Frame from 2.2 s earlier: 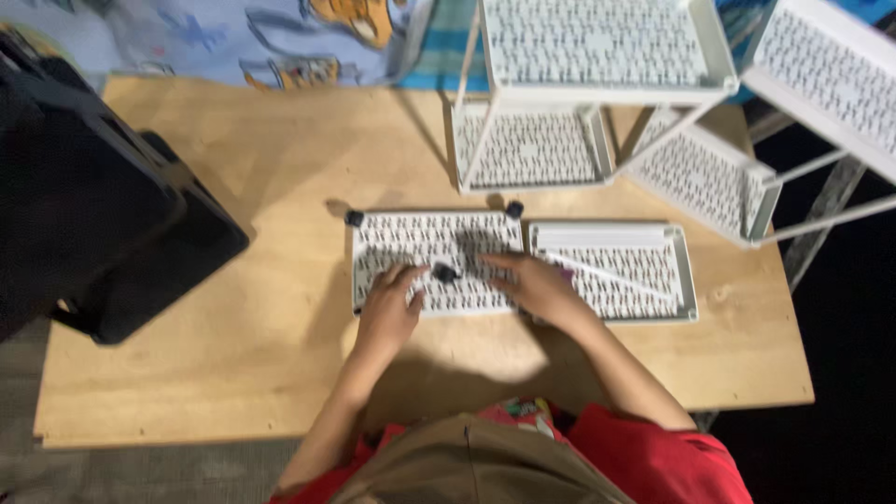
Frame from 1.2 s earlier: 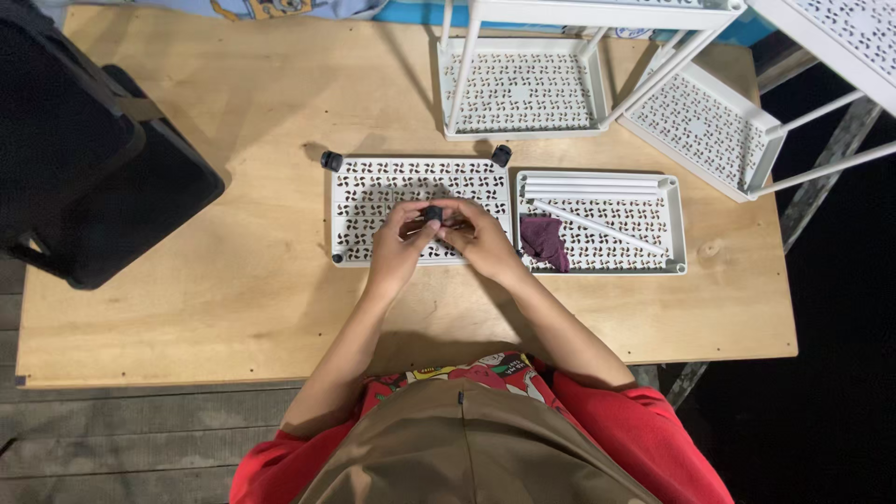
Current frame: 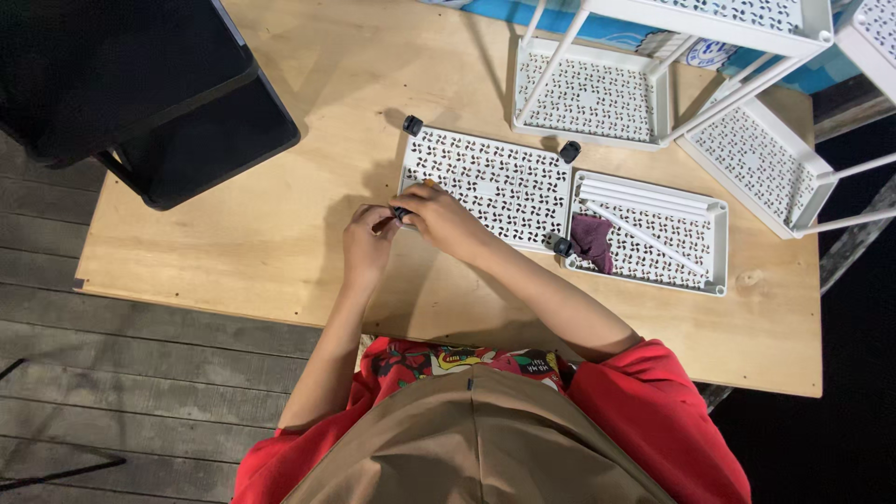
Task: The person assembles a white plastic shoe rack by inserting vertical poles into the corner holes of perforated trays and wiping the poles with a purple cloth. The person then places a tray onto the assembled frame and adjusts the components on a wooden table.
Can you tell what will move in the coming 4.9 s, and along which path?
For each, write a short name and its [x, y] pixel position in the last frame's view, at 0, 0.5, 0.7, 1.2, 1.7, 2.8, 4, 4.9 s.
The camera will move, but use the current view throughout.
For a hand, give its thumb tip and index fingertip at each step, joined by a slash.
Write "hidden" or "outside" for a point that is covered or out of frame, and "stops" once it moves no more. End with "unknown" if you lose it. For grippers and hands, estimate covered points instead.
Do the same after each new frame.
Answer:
left hand: [396, 222]/[392, 214] [390, 214]/[390, 206] [396, 221]/[392, 210] [397, 225]/[393, 219] [417, 231]/[409, 217] [414, 229]/[400, 201] [386, 153]/[385, 147] [386, 168]/[385, 161]
right hand: [408, 222]/[395, 205] [410, 233]/[397, 214] [410, 237]/[404, 221] [410, 240]/[407, 219] [455, 237]/[455, 199] [575, 252]/[577, 228] [572, 223]/[592, 182] [564, 221]/[579, 190]

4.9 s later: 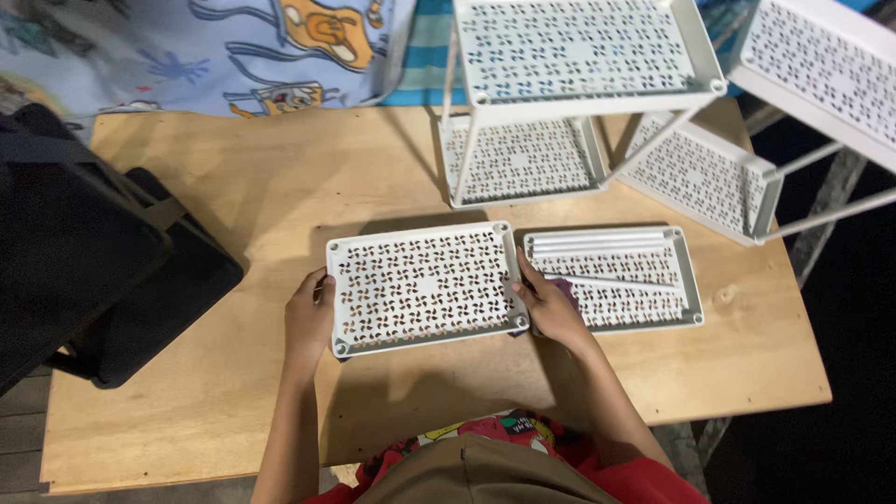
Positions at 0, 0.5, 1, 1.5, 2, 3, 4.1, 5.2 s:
white plastic pole: [616, 283] [616, 283] [586, 278] [600, 287] [599, 284] [462, 266] [465, 257] [450, 270]
purple cloth: [563, 291] [563, 291] [563, 291] [563, 291] [563, 291] [541, 286] [483, 254] [458, 286]
left hand: [330, 278]/[329, 269] [382, 258]/[373, 229] [549, 275]/[559, 257] [569, 291]/[573, 276] [601, 274]/[602, 261] [496, 276]/[494, 232] [471, 270]/[472, 247] [457, 261]/[451, 249]
right hand: [513, 286]/[521, 251] [570, 290]/[571, 261] [650, 299]/[654, 269] [666, 300]/[674, 271] [664, 295]/[662, 281] [554, 297]/[554, 273] [471, 279]/[468, 245] [449, 298]/[453, 273]

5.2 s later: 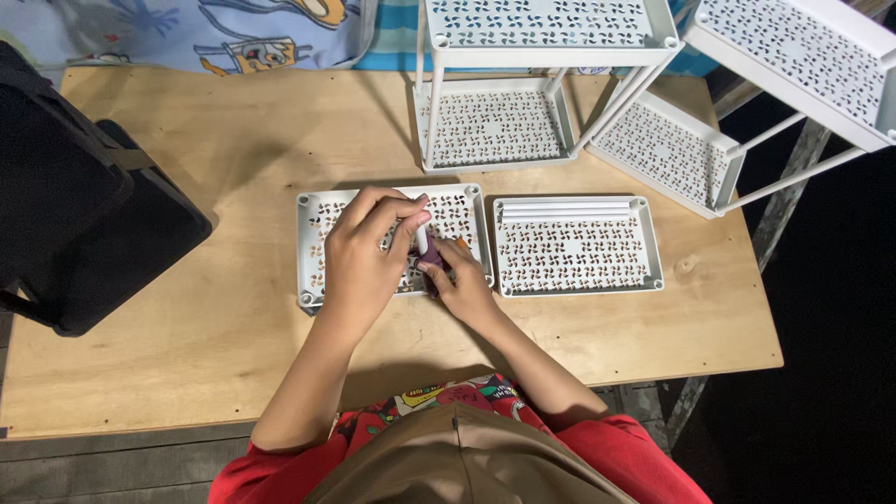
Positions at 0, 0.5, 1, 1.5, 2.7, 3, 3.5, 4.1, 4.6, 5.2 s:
white plastic pole: [423, 235] [428, 232] [433, 239] [424, 243] [436, 214] [433, 216] [427, 219] [421, 224] [416, 186] [426, 208]
purple cloth: [433, 253] [440, 252] [442, 256] [436, 277] [444, 227] [444, 231] [442, 231] [426, 245] [453, 237] [449, 251]
left hand: [424, 215]/[419, 203] [422, 227]/[435, 209] [433, 232]/[443, 216] [415, 237]/[426, 214] [432, 220]/[434, 223] [436, 218]/[440, 216] [428, 218]/[440, 204] [420, 212]/[427, 190] [420, 214]/[360, 153] [443, 284]/[443, 272]
right hand: [423, 265]/[427, 241] [425, 250]/[430, 217] [429, 260]/[432, 232] [423, 281]/[427, 255] [432, 245]/[446, 202] [431, 242]/[444, 201] [426, 237]/[428, 210] [422, 258]/[418, 224] [435, 243]/[439, 219] [436, 264]/[433, 238]

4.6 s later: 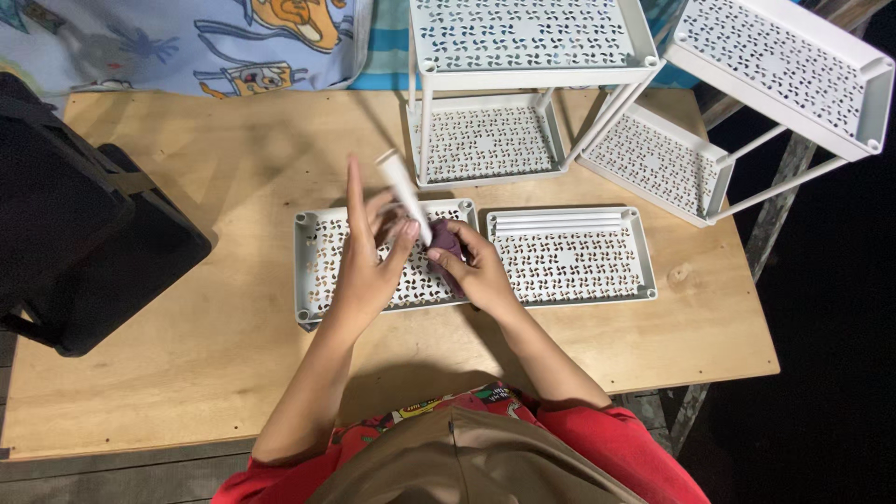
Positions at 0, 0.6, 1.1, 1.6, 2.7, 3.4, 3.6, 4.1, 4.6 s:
white plastic pole: [409, 200] [420, 221] [446, 246] [444, 245] [443, 238] [465, 255] [460, 250] [447, 216] [432, 211]
purple cloth: [447, 249] [442, 264] [450, 215] [451, 228] [453, 231] [476, 185] [472, 198] [458, 250] [450, 269]
left hand: [413, 229]/[351, 170] [438, 296]/[438, 283] [461, 324]/[461, 312] [459, 316]/[465, 305] [453, 314]/[450, 289] [465, 333]/[473, 302] [457, 328]/[469, 300] [453, 311]/[442, 299] [441, 304]/[447, 301]
right hand: [429, 255]/[433, 232] [431, 276]/[427, 251] [440, 215]/[436, 204] [440, 236]/[436, 225] [441, 241]/[436, 222] [466, 179]/[457, 158] [461, 202]/[454, 179] [442, 251]/[437, 227] [435, 275]/[428, 247]

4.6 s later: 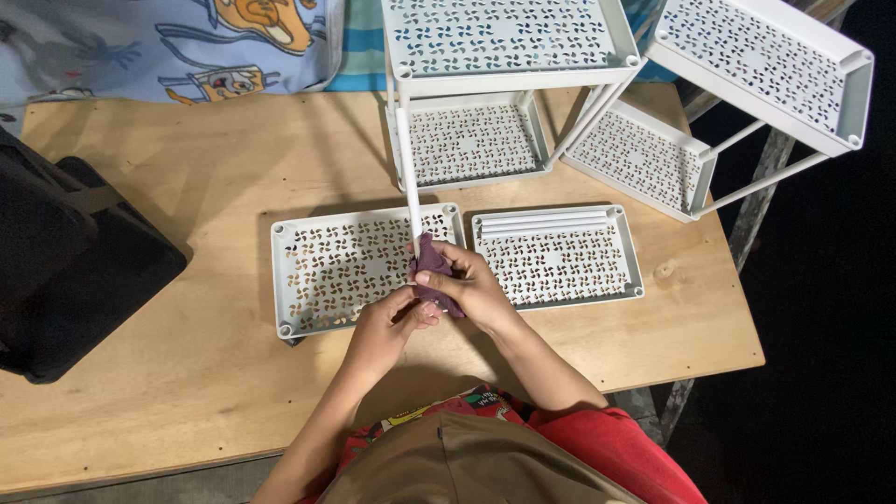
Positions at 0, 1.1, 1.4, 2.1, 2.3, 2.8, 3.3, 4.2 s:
white plastic pole: [414, 213] [419, 201] [425, 201] [445, 248] [433, 238] [441, 258] [442, 239] [453, 246]
purple cloth: [434, 272] [437, 262] [444, 251] [451, 184] [444, 228] [448, 204] [454, 197] [478, 201]
left hand: [427, 307]/[433, 303] [426, 292]/[416, 286] [441, 310]/[427, 311] [461, 337]/[445, 336] [451, 323]/[437, 323] [460, 350]/[446, 342] [451, 325]/[431, 316] [434, 339]/[418, 323]
right hand: [418, 279]/[411, 251] [421, 273]/[414, 240] [429, 254]/[424, 227] [436, 191]/[431, 177] [427, 233]/[424, 218] [435, 204]/[430, 186] [439, 198]/[434, 178] [466, 200]/[464, 174]

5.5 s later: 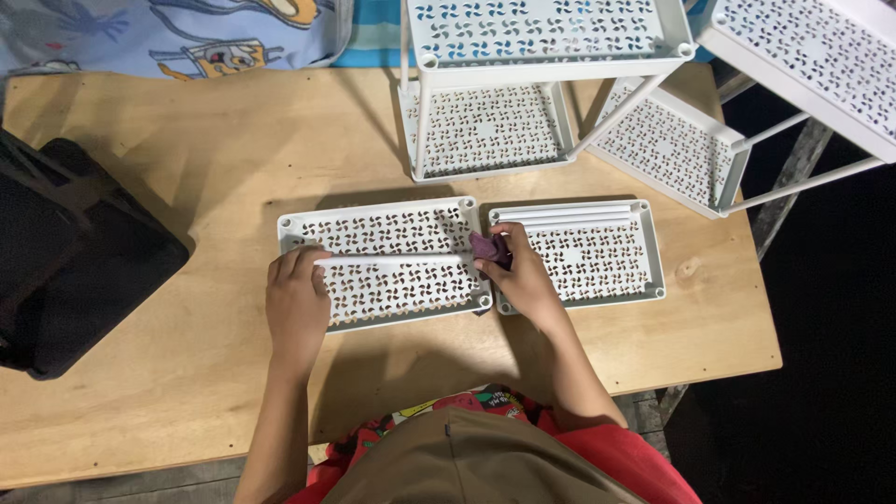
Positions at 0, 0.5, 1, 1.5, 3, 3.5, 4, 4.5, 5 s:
white plastic pole: [395, 260] [497, 288] [497, 288] [497, 288] hidden hidden hidden hidden hidden
purple cloth: [489, 251] [530, 250] [638, 248] [648, 254] [540, 237] [443, 250] [435, 218] [463, 188] [446, 231]
white plastic pole: [570, 224] [570, 224] [570, 224] [569, 219] [525, 197] [427, 184] [421, 177] [453, 209] [440, 179]
left hand: [319, 269]/[326, 254] [407, 254]/[413, 240] [523, 233]/[537, 222] [513, 234]/[519, 222] [486, 279]/[480, 263] [427, 276]/[418, 261] [440, 285]/[425, 272] [450, 290]/[443, 277] [437, 285]/[429, 275]
right hand: [477, 262]/[492, 231] [518, 263]/[542, 238] [636, 251]/[638, 236] [666, 252]/[654, 234] [558, 237]/[541, 216] [439, 268]/[435, 227] [423, 228]/[418, 210] [448, 197]/[444, 175] [431, 235]/[426, 220]

